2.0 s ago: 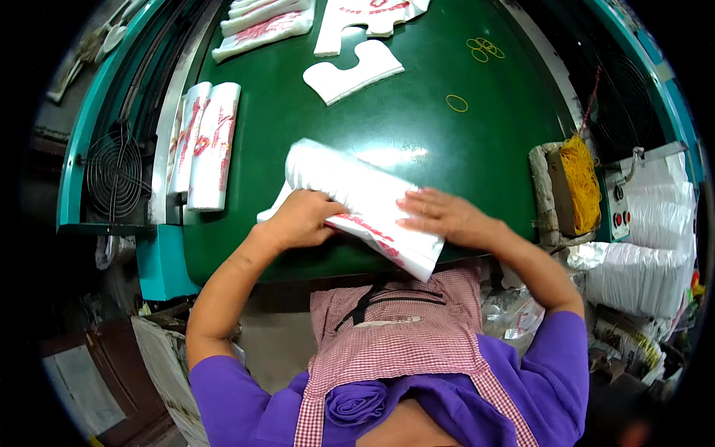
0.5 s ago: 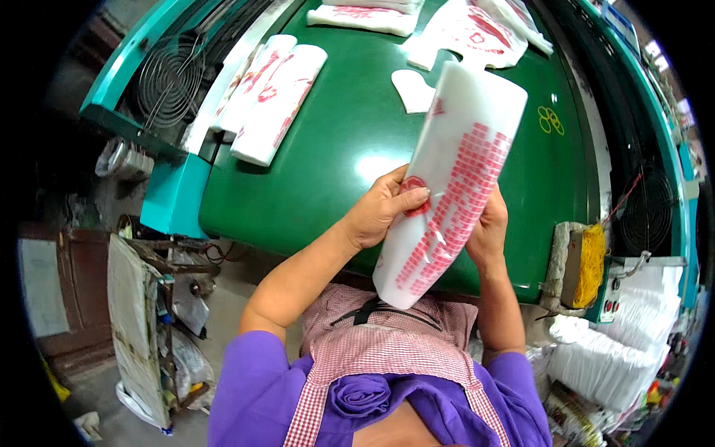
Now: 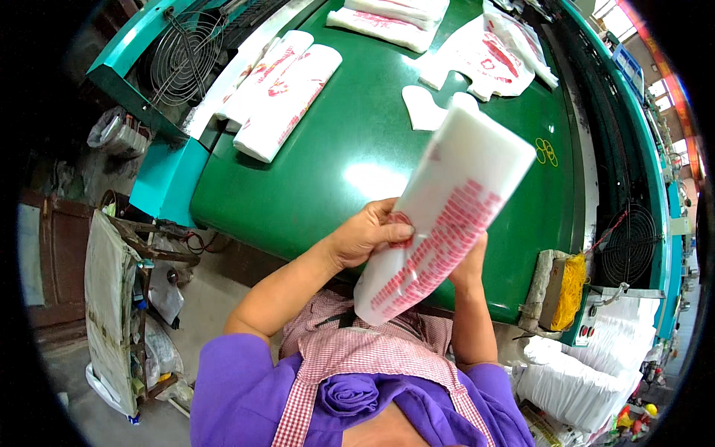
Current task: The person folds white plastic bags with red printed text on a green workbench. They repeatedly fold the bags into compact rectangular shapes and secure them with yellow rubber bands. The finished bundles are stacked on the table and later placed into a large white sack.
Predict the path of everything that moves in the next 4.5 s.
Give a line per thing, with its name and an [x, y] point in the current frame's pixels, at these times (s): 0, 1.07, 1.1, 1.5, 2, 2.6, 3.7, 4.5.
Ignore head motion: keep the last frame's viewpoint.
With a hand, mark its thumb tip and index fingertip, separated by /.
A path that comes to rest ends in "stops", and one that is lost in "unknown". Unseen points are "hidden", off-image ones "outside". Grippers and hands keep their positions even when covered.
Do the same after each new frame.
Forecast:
folded white bag bundle with red print: [445, 212] [343, 131] [337, 124] [304, 102] [290, 90] [306, 88] stops
white bag stack with red print: [483, 58] [483, 58] [483, 58] [483, 58] [483, 58] [487, 58] [379, 189] [338, 174]
white U-shaped plastic offcut: [427, 110] [427, 110] [427, 110] [427, 110] [427, 110] [462, 97] [593, 377] hidden
banded white bag bundle with red print: [288, 103] [298, 88] [298, 93] [287, 92] [271, 76] stops
left hand: [406, 229]/[420, 206] [288, 136]/[282, 104] [290, 129]/[285, 103] [258, 109]/[271, 86] [287, 147]/[295, 121] [274, 140]/[285, 120] [335, 167]/[339, 152] [322, 140]/[320, 127]
right hand: [435, 223]/[437, 207] [345, 122]/[358, 109] [336, 117]/[351, 102] [287, 102]/[327, 79] [326, 128]/[334, 91] [475, 92]/[477, 84] [594, 374]/[596, 373] [502, 328]/[506, 324]

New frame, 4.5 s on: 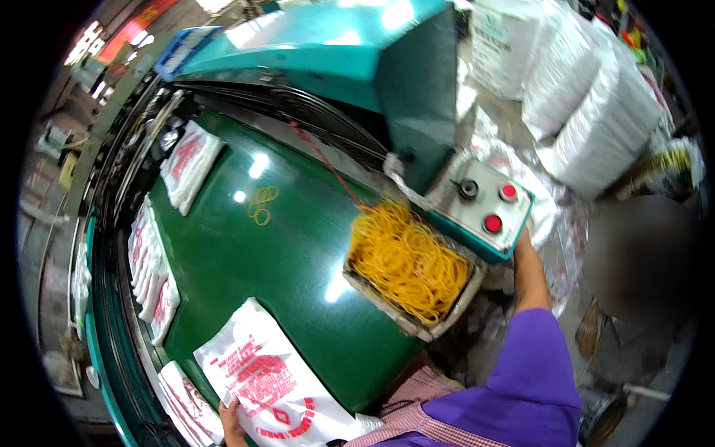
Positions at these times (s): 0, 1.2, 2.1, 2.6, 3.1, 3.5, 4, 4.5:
white bag stack with red print: [268, 386] [256, 396] [253, 378] [256, 365] [251, 363] [258, 361] [280, 410] [283, 408]
left hand: [233, 396]/[228, 388] [197, 413]/[184, 403] [276, 441]/[273, 437] [310, 432]/[300, 416] [262, 386]/[254, 378] [280, 401]/[273, 386] [285, 429]/[284, 418] [299, 429]/[297, 415]
right hand: [509, 233]/[508, 224] [252, 350]/[255, 338] [345, 410]/[336, 410] [301, 405]/[298, 392] [286, 403]/[270, 375] [309, 415]/[300, 405] [318, 392]/[298, 403] [330, 417]/[307, 395]

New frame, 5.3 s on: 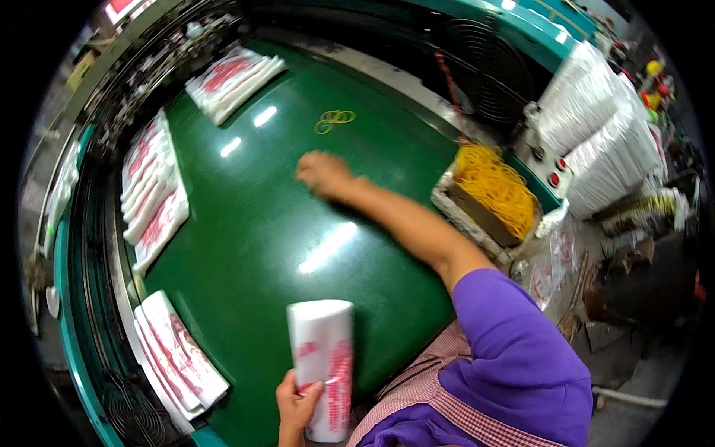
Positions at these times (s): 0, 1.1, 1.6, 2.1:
white bag stack with red print: [324, 367] [220, 311] [194, 323] [194, 325]
yellow rubber band: hidden [208, 315] [192, 328] [192, 327]
loose white bag stack with red print: [161, 232] [161, 232] [158, 225] [208, 197]
left hand: [317, 381]/[307, 369] [227, 357]/[208, 343] [232, 369]/[225, 358] [225, 367]/[219, 355]
right hand: [303, 182]/[307, 179] [217, 335]/[206, 304] [171, 220]/[148, 204] [227, 191]/[225, 187]

